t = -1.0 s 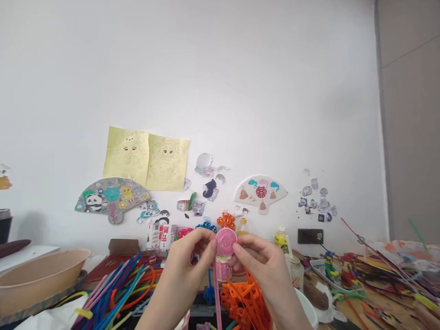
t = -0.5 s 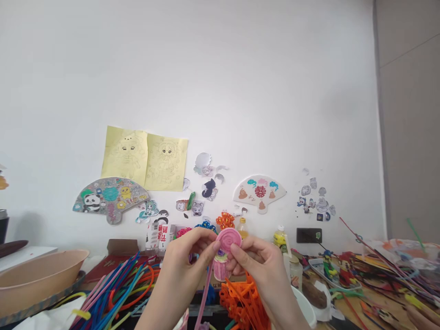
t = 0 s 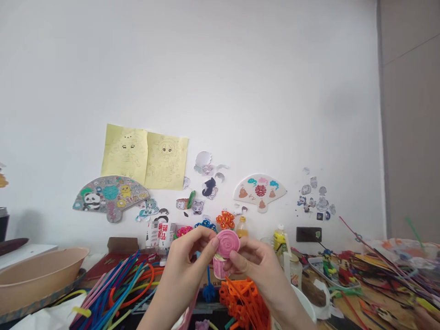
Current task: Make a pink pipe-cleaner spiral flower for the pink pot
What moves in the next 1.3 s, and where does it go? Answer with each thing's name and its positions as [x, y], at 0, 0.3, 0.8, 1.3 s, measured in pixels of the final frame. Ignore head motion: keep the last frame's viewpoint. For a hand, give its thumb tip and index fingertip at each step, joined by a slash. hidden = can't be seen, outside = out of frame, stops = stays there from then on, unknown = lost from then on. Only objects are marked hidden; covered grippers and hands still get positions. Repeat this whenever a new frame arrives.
pink pipe-cleaner spiral: [228, 243] [231, 263] [233, 271] [224, 278]
left hand: [221, 238]/[220, 251] [227, 254]/[223, 268] [226, 262]/[224, 273] [221, 265]/[217, 281]
right hand: [228, 251]/[227, 255] [237, 248]/[234, 252] [233, 253]/[233, 266] [224, 266]/[226, 276]

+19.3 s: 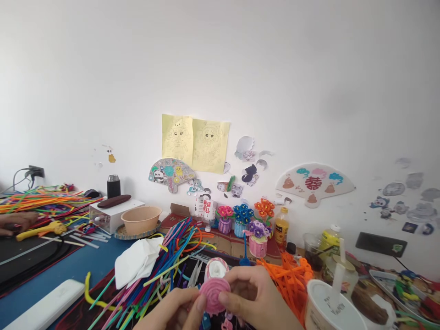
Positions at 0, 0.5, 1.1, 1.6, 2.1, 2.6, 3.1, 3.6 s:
pink pipe-cleaner spiral: [214, 295] [206, 287] [227, 266] [243, 246] [251, 262] [250, 270] [249, 272] [251, 270]
right hand: [217, 300]/[215, 299] [210, 291]/[208, 307] [231, 268]/[230, 267] [247, 256]/[244, 252] [253, 251]/[253, 258] [246, 260]/[250, 267] [249, 264]/[250, 267] [252, 266]/[252, 270]

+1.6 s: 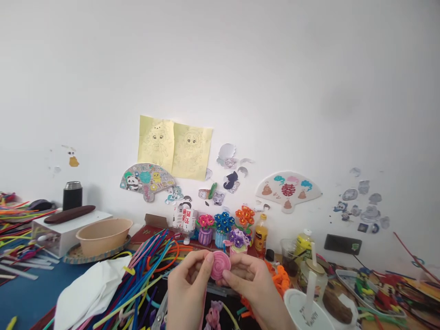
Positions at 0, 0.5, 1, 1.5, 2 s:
pink pipe-cleaner spiral: [219, 266] [228, 282] [227, 292] [226, 295] [229, 291]
left hand: [217, 255]/[215, 260] [226, 268]/[226, 281] [225, 277]/[225, 288] [223, 279]/[224, 290] [224, 281]/[225, 287]
right hand: [222, 278]/[220, 272] [230, 270]/[231, 277] [223, 280]/[227, 288] [226, 284]/[227, 288] [229, 286]/[229, 291]

